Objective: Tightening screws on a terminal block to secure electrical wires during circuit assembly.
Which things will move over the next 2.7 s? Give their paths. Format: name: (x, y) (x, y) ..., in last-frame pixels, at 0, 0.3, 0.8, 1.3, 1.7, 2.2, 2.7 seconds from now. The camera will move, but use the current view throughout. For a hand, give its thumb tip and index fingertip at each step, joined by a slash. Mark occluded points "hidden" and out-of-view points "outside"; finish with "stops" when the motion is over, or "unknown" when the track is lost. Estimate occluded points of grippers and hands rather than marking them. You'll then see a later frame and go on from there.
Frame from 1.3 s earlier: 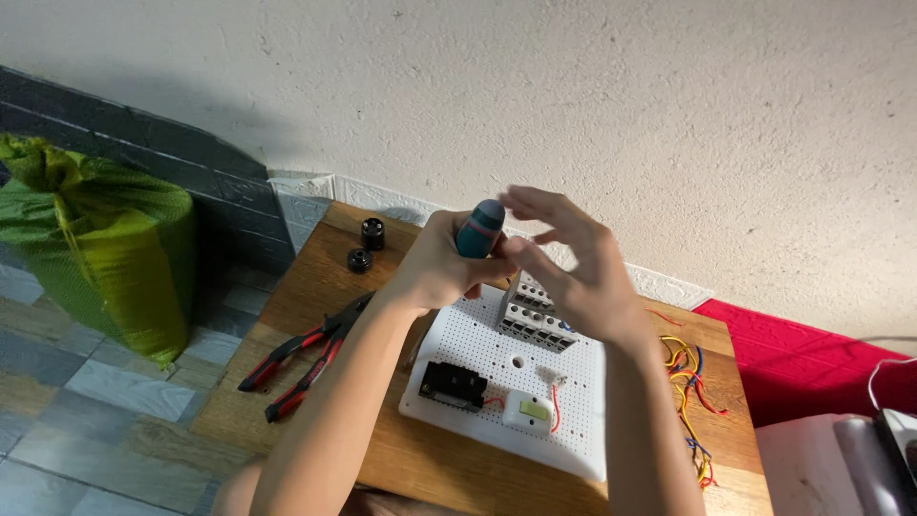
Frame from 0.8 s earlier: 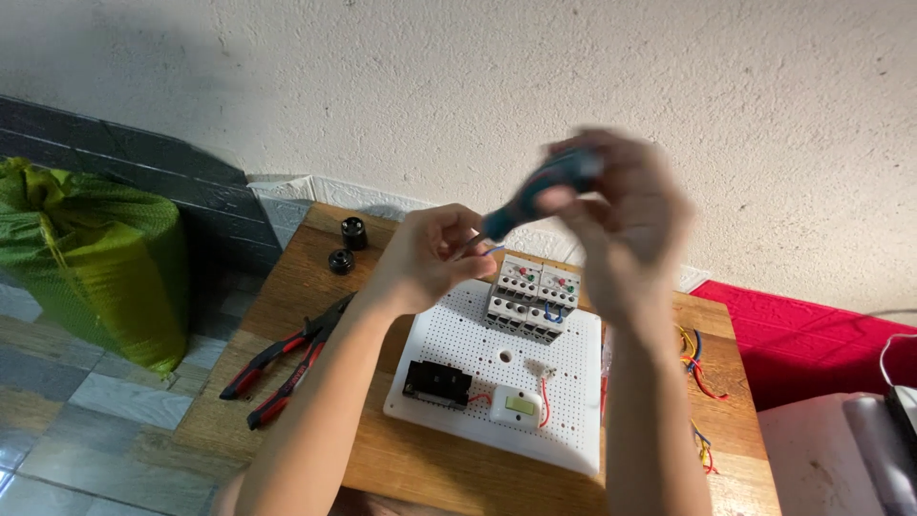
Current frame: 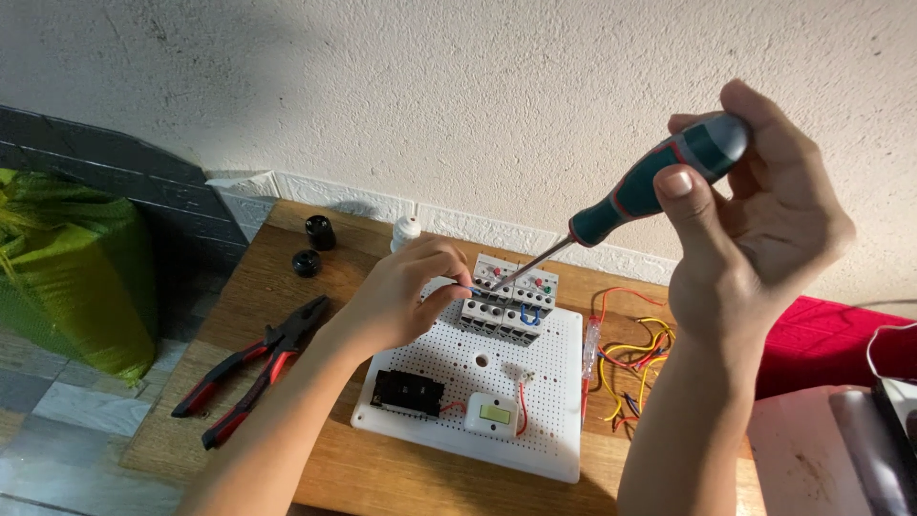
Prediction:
teal and red screwdriver: (619, 209) (614, 210) (579, 212) (565, 217) (577, 213) (566, 212) (573, 212)
short blue wire: (481, 292) (491, 303) (490, 307) stops
left hand: (471, 291)/(461, 290) (479, 303)/(471, 296) (493, 314)/(473, 309) stops
right hand: (671, 166)/(734, 95) (664, 172)/(741, 92) (613, 186)/(667, 112) (603, 182)/(657, 97) (622, 189)/(657, 108) (631, 191)/(650, 104) (601, 182)/(656, 102)

